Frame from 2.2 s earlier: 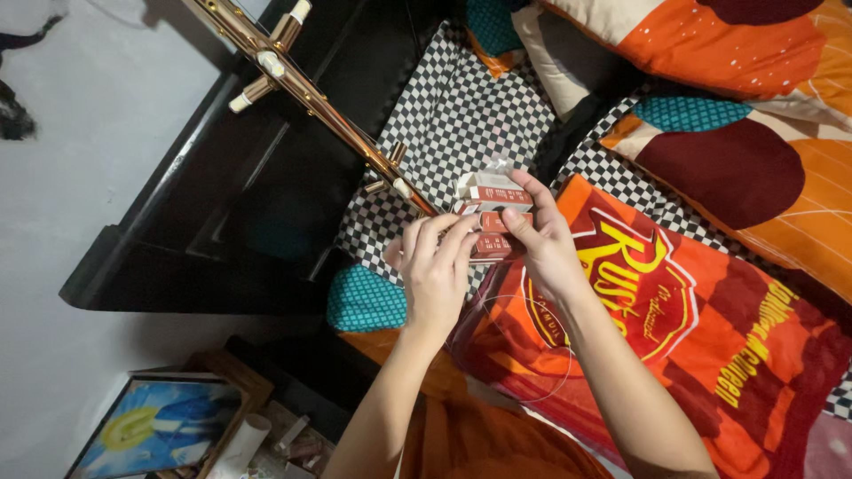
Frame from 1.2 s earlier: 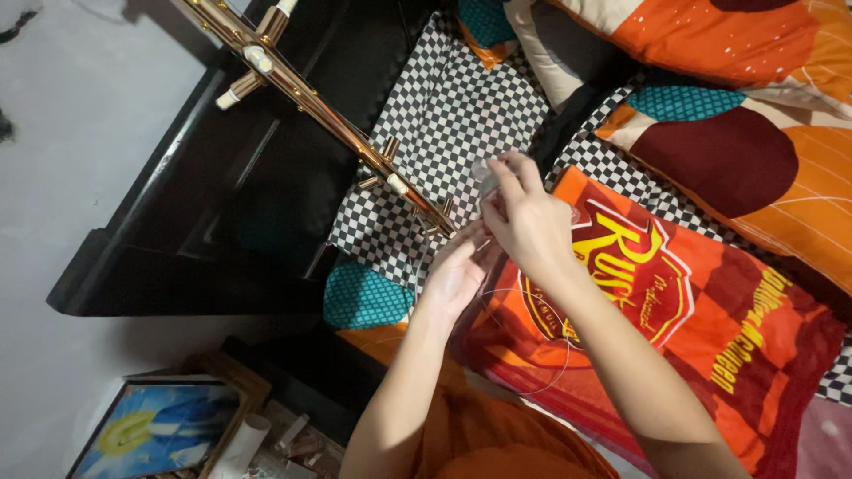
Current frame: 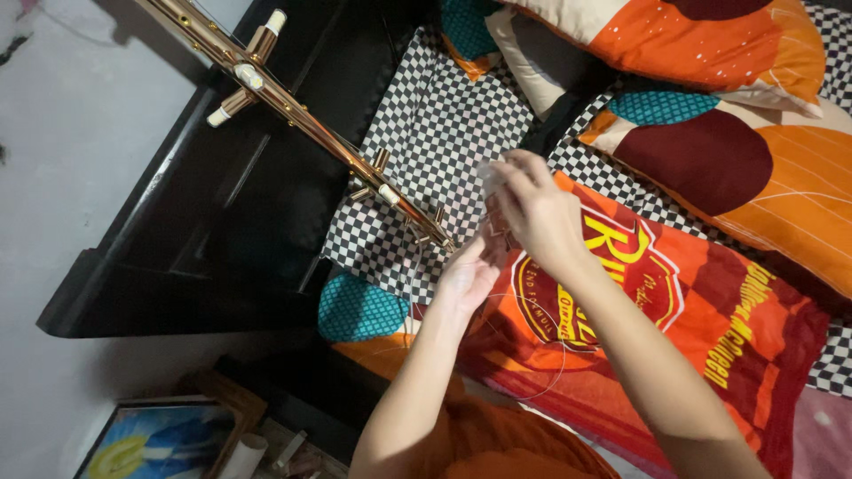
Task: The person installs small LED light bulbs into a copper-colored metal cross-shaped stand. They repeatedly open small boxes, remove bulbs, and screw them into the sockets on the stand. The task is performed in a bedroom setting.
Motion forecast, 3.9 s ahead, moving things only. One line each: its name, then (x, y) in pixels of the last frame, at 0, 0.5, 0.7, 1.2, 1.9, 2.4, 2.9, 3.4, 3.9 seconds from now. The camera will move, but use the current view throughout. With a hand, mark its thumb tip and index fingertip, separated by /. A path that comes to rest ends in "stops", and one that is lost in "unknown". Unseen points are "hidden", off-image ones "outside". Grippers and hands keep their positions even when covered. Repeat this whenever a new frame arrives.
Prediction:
copper metal lamp stand: (300, 116) (300, 116) (300, 116) (302, 130) (333, 150) (405, 146) (478, 129) (512, 106) (486, 108)
pack of small red and white bulb boxes: (498, 202) (548, 274) (570, 321) (570, 321) (570, 321) (570, 321) (570, 321) (570, 321) hidden
small white LED bulb: hidden (402, 239) (375, 245) (366, 214) (380, 198) (427, 209) (461, 210) (466, 203) (443, 218)
left hand: (483, 229)/(498, 224) (385, 252)/(384, 240) (355, 257)/(354, 245) (345, 220)/(343, 214) (348, 205)/(350, 196) (391, 214)/(393, 206) (437, 215)/(432, 200) (450, 207)/(448, 192) (429, 228)/(424, 212)
right hand: (504, 190)/(499, 166) (548, 240)/(554, 220) (484, 229)/(477, 218) (386, 202)/(395, 181) (393, 184)/(402, 191) (461, 186)/(463, 192) (487, 171)/(486, 183) (495, 170)/(496, 181) (473, 173)/(481, 188)

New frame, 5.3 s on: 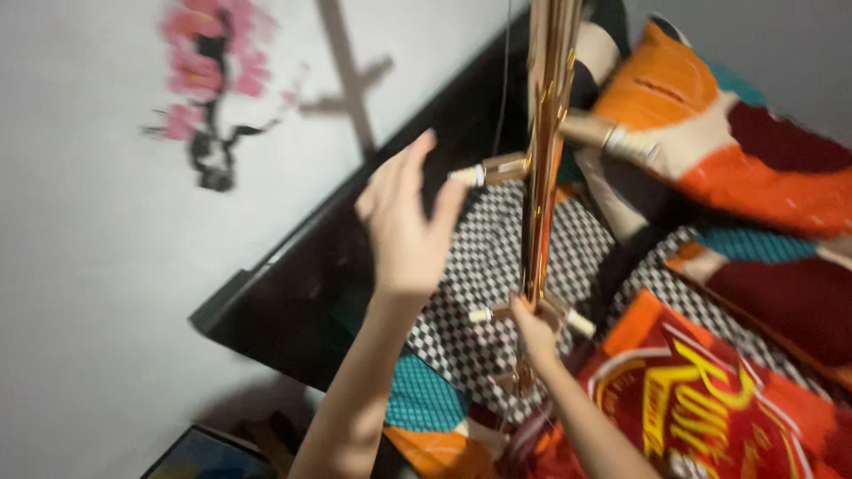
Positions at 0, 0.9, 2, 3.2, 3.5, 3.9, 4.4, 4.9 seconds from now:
copper metal lamp stand: (542, 200) (413, 199) (397, 191) (401, 195) (402, 198) (405, 206) (414, 219) (414, 219)
pack of small red and white bulb boxes: (694, 472) (694, 472) (694, 472) (694, 472) (694, 472) (694, 472) (694, 472) outside
small white LED bulb: (479, 317) (435, 308) (430, 295) (428, 292) stops
left hand: (461, 187)/(425, 146) (397, 147)/(396, 147) (376, 146)/(380, 149) (378, 148)/(380, 149) (378, 148)/(382, 151) (371, 150)/(371, 147) (423, 288)/(422, 275) (586, 391)/(593, 381)
right hand: (516, 300)/(519, 301) (470, 302)/(453, 290) (445, 283)/(452, 281) (443, 280)/(456, 282) (443, 282)/(461, 284) (450, 299)/(472, 277) (585, 364)/(598, 356) (662, 468)/(691, 468)

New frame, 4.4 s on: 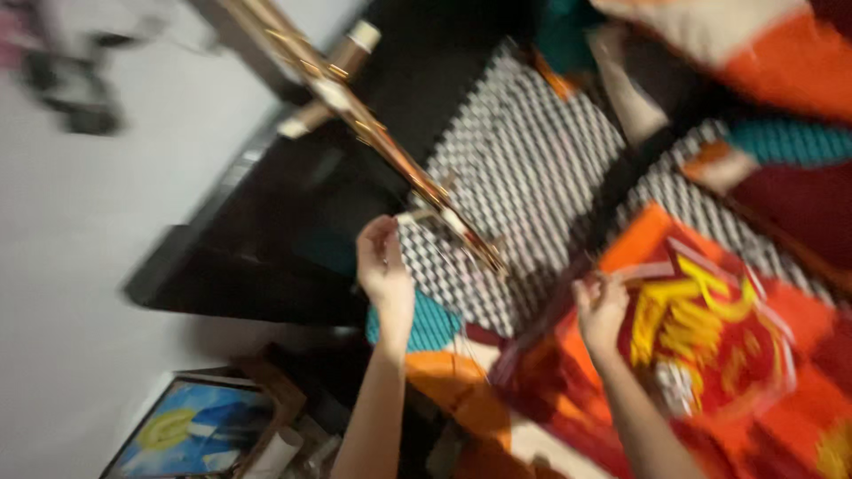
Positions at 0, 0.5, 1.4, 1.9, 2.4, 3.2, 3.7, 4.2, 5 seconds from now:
pack of small red and white bulb boxes: (676, 389) (659, 383) (611, 341) (628, 344) (622, 343) (607, 323) (606, 337) (613, 330) (609, 325)
left hand: (390, 233)/(388, 216) (577, 322)/(585, 311) (573, 312)/(588, 302) (592, 326)/(599, 307) (595, 334)/(595, 320) (575, 328)/(572, 305) (587, 332)/(586, 316) (582, 327)/(594, 314) (585, 338)/(596, 321)
right hand: (577, 286)/(592, 277) (646, 373)/(673, 369) (627, 353)/(628, 315) (625, 352)/(645, 301) (625, 353)/(636, 299) (595, 337)/(617, 290) (607, 341)/(620, 306) (619, 335)/(632, 302) (618, 322)/(631, 292)

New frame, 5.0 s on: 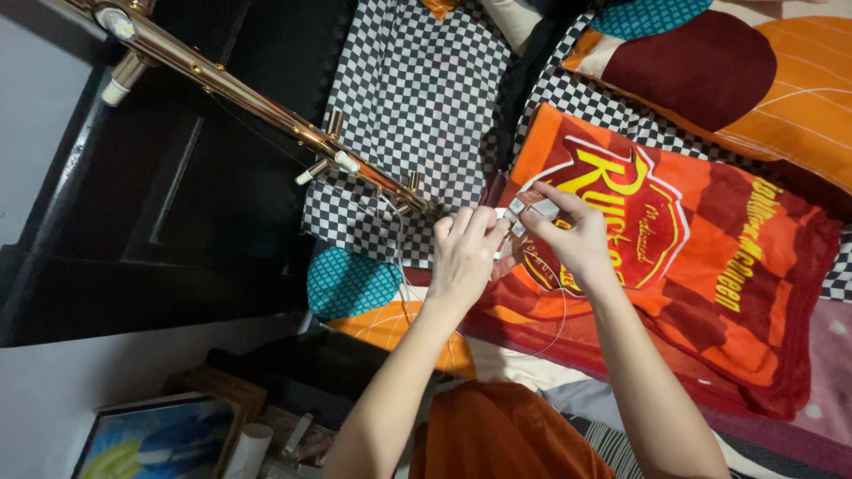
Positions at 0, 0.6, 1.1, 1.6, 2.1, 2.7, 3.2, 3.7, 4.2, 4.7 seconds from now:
copper metal lamp stand: (237, 93) (237, 93) (237, 93) (237, 93) (237, 93) (213, 91) (335, 18) (324, 2) (310, 0) outside
pack of small red and white bulb boxes: (522, 224) (532, 175) (535, 195) (565, 226) stops
small white LED bulb: hidden hidden (501, 200) (477, 186) (393, 135) (395, 102) (466, 130) (461, 135) (450, 134) (450, 135)
left hand: (501, 240)/(507, 220) (480, 205)/(491, 181) (493, 213)/(492, 202) (458, 197)/(462, 192) (374, 154)/(358, 155) (299, 108)/(263, 102) (405, 92)/(393, 68) (393, 74)/(388, 49) (392, 83)/(387, 58) (391, 79)/(385, 55)
right hand: (529, 218)/(536, 188) (497, 216)/(479, 180) (515, 216)/(544, 166) (550, 207)/(570, 177) (406, 124)/(393, 124) (401, 92)/(395, 91) (474, 125)/(471, 115) (469, 135)/(468, 127) (464, 125)/(460, 131) (464, 126)/(459, 131)

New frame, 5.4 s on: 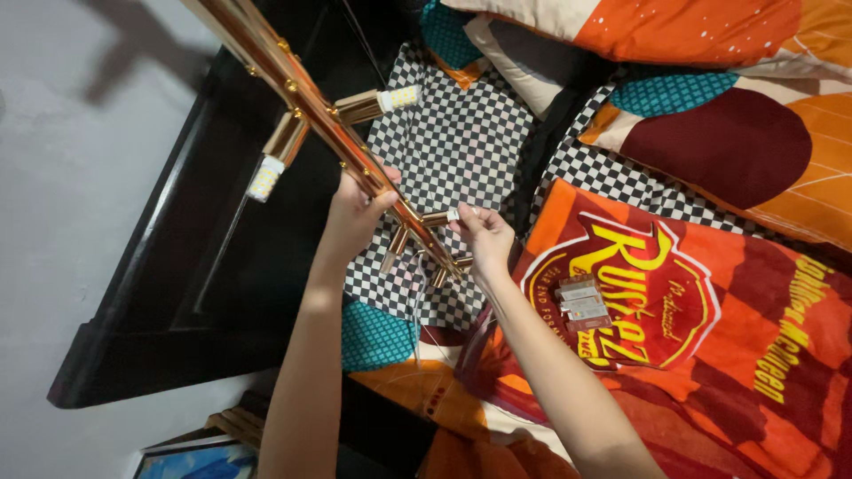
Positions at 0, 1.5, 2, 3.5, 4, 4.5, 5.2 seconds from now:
copper metal lamp stand: (330, 130) (321, 136) (311, 142) (315, 140) (308, 148) (317, 157) (259, 178)
small white LED bulb: (458, 214) (457, 218) (454, 220) (452, 219) (451, 221) (427, 191) hidden
left hand: (395, 192)/(386, 169) (391, 199)/(381, 175) (387, 201)/(382, 180) (387, 199)/(379, 175) (383, 202)/(370, 176) (375, 195)/(357, 190) (324, 201)/(297, 197)
right hand: (464, 207)/(463, 210) (460, 211)/(462, 211) (455, 214)/(456, 213) (452, 205)/(454, 213) (440, 208)/(442, 215) (436, 219)/(419, 228) (325, 213)/(318, 179)

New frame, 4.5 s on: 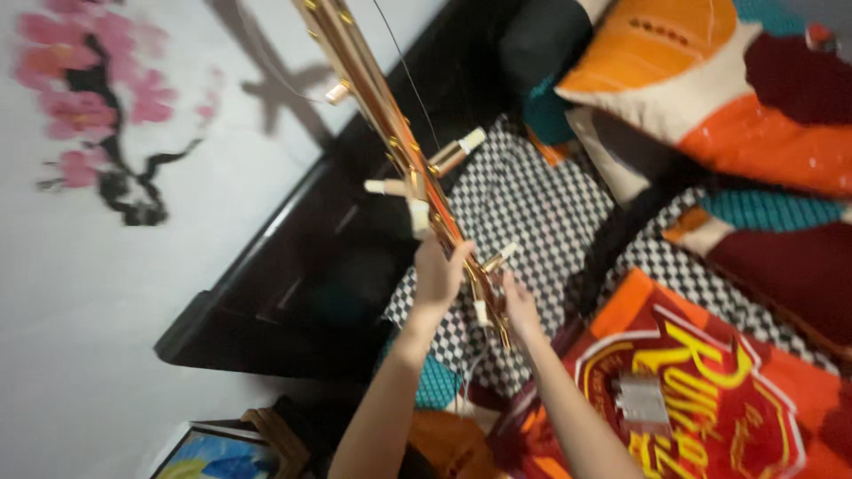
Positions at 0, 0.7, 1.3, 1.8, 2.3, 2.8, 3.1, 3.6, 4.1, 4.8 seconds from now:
copper metal lamp stand: (429, 200) (373, 207) (361, 201) (362, 199) (366, 199) (384, 223) stops
pack of small red and white bulb boxes: (642, 402) (642, 402) (642, 402) (642, 402) (642, 402) (642, 402) (642, 402) (637, 389) (641, 415) outside
small white LED bulb: (510, 250) hidden hidden hidden hidden (455, 239) stops
left hand: (470, 243)/(454, 235) (421, 238)/(398, 230) (403, 237)/(388, 224) (401, 235)/(387, 224) (401, 233)/(386, 221) (414, 275)/(389, 264) (488, 333)/(481, 320) (547, 377)/(551, 363) (606, 409)/(610, 385) outside
right hand: (511, 278)/(490, 282) (420, 249)/(422, 218) (391, 240)/(391, 215) (391, 236)/(390, 212) (393, 236)/(391, 211) (551, 263)/(549, 249) (677, 397)/(688, 393) (628, 402)/(662, 382) (643, 421)/(646, 397) outside/(732, 460)

